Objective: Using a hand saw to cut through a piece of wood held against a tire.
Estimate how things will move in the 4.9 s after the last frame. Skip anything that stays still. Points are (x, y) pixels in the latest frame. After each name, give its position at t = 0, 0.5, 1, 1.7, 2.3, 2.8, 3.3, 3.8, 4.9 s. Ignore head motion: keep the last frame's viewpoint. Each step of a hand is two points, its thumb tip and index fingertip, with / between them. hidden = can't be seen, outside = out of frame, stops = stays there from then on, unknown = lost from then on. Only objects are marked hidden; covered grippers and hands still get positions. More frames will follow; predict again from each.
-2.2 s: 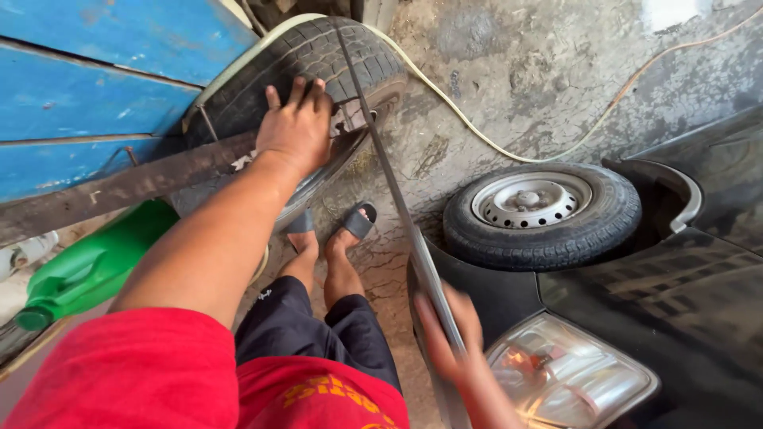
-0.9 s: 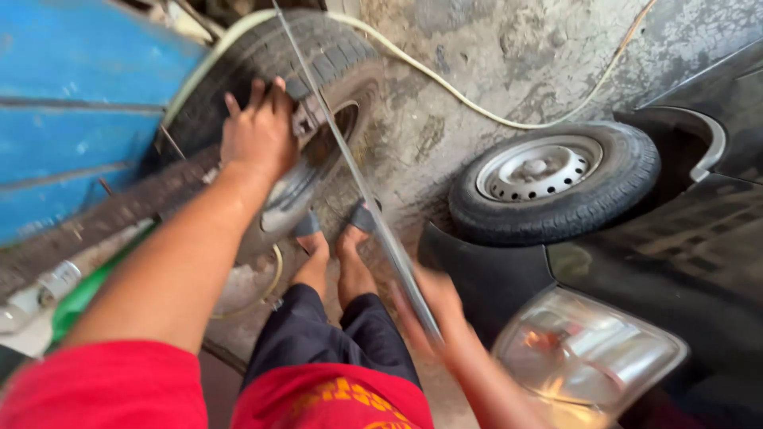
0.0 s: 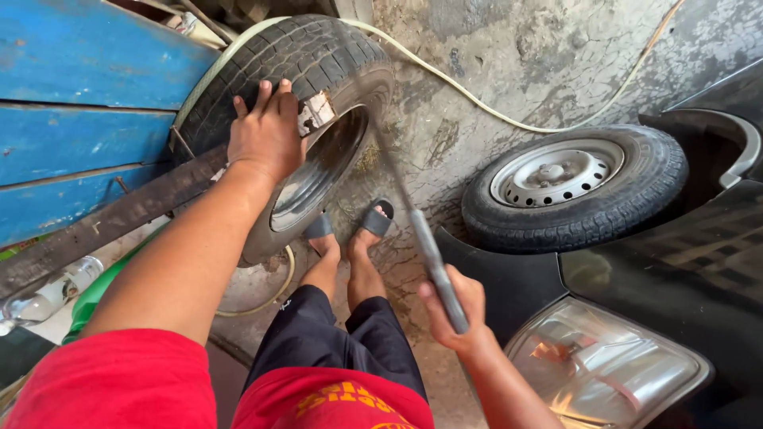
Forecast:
rusty hand saw: (403, 194) (356, 160) (358, 161) (372, 179) (362, 179) (346, 143) (348, 134) (352, 144) (351, 170)
long dark wooden plank: (149, 200) (152, 192) (150, 184) (157, 180) (153, 179) (161, 169) (157, 173) (155, 164) (287, 101)
left hand: (303, 140)/(287, 89) (300, 134)/(282, 84) (292, 130)/(283, 83) (299, 133)/(286, 84) (290, 130)/(285, 80) (286, 126)/(287, 85) (285, 124)/(282, 71) (286, 119)/(279, 66) (294, 121)/(288, 60)
right hand: (421, 284)/(433, 289) (379, 259)/(391, 264) (382, 256)/(389, 266) (402, 287)/(408, 294) (389, 280)/(390, 278) (367, 232)/(373, 237) (364, 225)/(372, 231) (366, 229)/(371, 234) (369, 241)/(377, 236)

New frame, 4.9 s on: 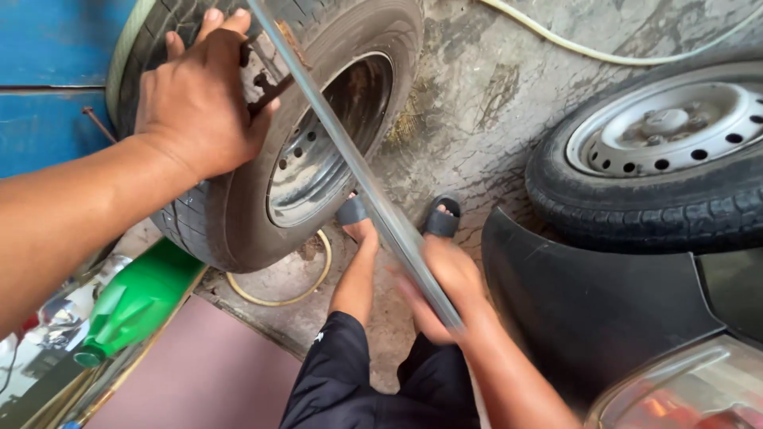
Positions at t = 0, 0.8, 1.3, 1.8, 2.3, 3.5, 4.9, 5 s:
rusty hand saw: (355, 161) (303, 89) (318, 107) (367, 162) (376, 169) (330, 115) (463, 144) (462, 146)
long dark wooden plank: (256, 77) (263, 81) (259, 76) (259, 66) (261, 61) (260, 65) (259, 40) (263, 28)
left hand: (273, 104)/(244, 19) (280, 109)/(247, 29) (277, 105)/(240, 23) (273, 97)/(237, 7) (289, 108)/(234, 4) (282, 102)/(241, 13) (284, 90)/outside (289, 77)/outside
right hand: (387, 253)/(397, 246) (372, 230)/(383, 225) (404, 256)/(420, 250) (445, 302)/(443, 289) (451, 299)/(447, 296) (373, 216)/(377, 207) (477, 263)/(479, 257) (465, 283)/(468, 281)

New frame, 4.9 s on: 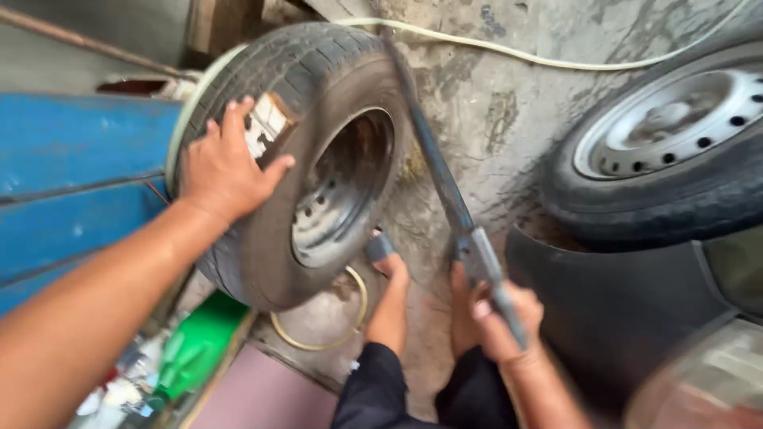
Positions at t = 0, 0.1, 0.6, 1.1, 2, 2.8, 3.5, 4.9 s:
rusty hand saw: (448, 191) (444, 194) (354, 192) (320, 177) (310, 186) (303, 205) (281, 205) (289, 203)
long dark wooden plank: (262, 129) (267, 117) (131, 246) (142, 243) (156, 243) (162, 272) (163, 264) (172, 276)
left hand: (286, 163)/(245, 96) (290, 151)/(247, 94) (281, 165)/(237, 102) (284, 165)/(250, 121) (285, 183)/(250, 131) (291, 203)/(266, 163) (289, 201)/(266, 159) (280, 200)/(273, 171)
right hand: (474, 300)/(475, 294) (460, 321)/(464, 318) (393, 306)/(399, 305) (362, 268)/(375, 272) (360, 277)/(372, 278) (350, 309)/(361, 309) (317, 287)/(334, 287) (341, 306)/(358, 317)

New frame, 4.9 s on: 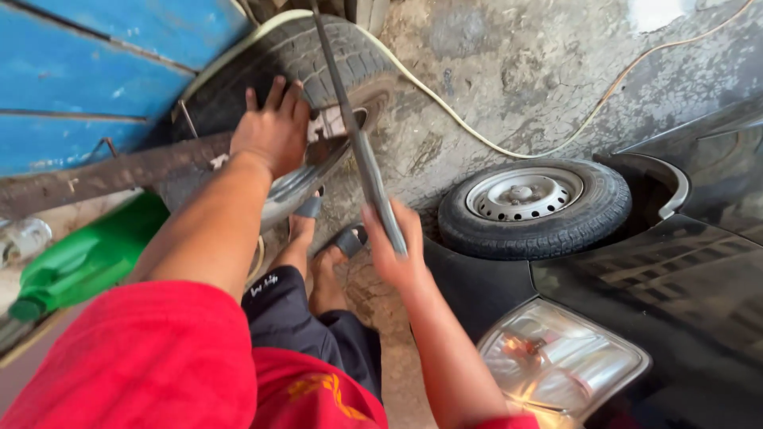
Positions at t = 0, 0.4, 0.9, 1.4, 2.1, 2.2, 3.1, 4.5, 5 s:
rusty hand saw: (354, 129) (360, 123) (357, 128) (356, 128) (392, 223) (362, 154) (369, 183) (396, 263) (433, 255)
long dark wooden plank: (155, 166) (156, 167) (158, 159) (155, 157) (145, 161) (149, 156) (155, 150) (139, 152) (124, 185)
left hand: (298, 131)/(301, 103) (303, 131)/(307, 103) (304, 128)/(302, 87) (299, 122)/(302, 96) (299, 121)/(302, 89) (296, 124)/(302, 86) (296, 121)/(302, 84) (296, 115)/(292, 78) (302, 125)/(277, 84)
right hand: (370, 226)/(378, 239) (374, 206)/(381, 215) (369, 221)/(376, 233) (368, 206)/(375, 218) (410, 319)/(409, 313) (384, 254)/(387, 257) (384, 273)/(386, 273) (410, 362)/(415, 359) (433, 380)/(432, 383)

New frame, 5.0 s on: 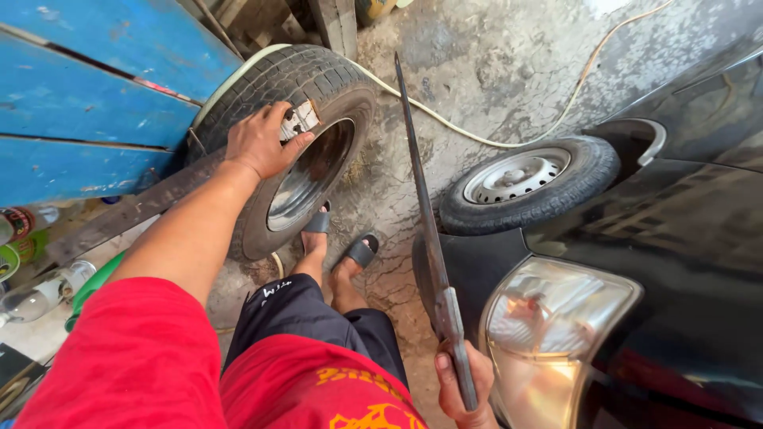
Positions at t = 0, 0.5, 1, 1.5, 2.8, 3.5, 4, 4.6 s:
rusty hand saw: (433, 238) (423, 244) (381, 234) (380, 205) (337, 164) (347, 157) (350, 159) (378, 224)
long dark wooden plank: (167, 194) (166, 215) (166, 200) (169, 199) (186, 174) (188, 168) (183, 170) (176, 178)
left hand: (310, 137)/(288, 106) (307, 147)/(299, 124) (292, 141)/(307, 110) (327, 161)/(314, 118) (326, 119)/(305, 129) (328, 122)/(310, 133) (327, 119)/(307, 131) (331, 125)/(306, 129)
right hand: (443, 353)/(442, 357) (437, 358)/(439, 363) (404, 336)/(408, 339) (396, 299)/(402, 306) (343, 239)/(351, 242) (356, 222)/(361, 231) (362, 235)/(367, 243) (393, 308)/(388, 301)

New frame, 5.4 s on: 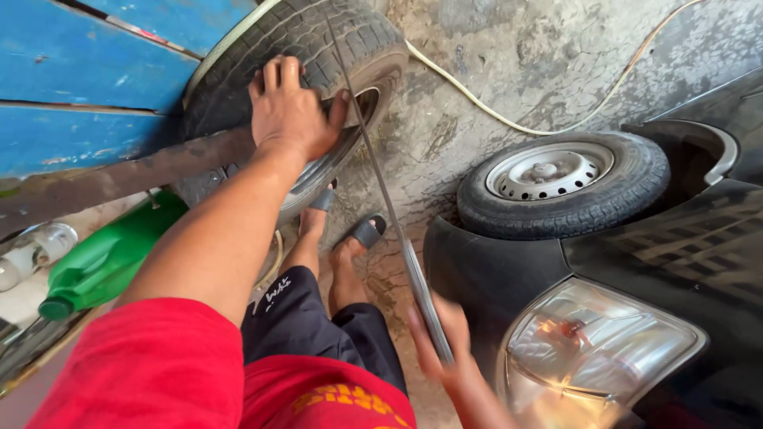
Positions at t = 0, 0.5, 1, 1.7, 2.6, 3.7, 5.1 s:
rusty hand saw: (387, 200) (401, 229) (394, 207) (377, 159) (461, 100) (386, 101) (358, 102)
long dark wooden plank: (161, 168) (158, 167) (156, 167) (163, 166) (153, 157) (142, 160) (147, 153)
left hand: (346, 97)/(315, 105) (344, 98)/(313, 100) (349, 104)/(318, 106) (347, 99)/(311, 105) (335, 80)/(307, 91) stops
right hand: (411, 308)/(406, 297) (428, 336)/(422, 335) (408, 300)/(410, 307) (399, 258)/(403, 266) (510, 257)/(488, 275) (413, 216)/(408, 221) (368, 186)/(373, 197)

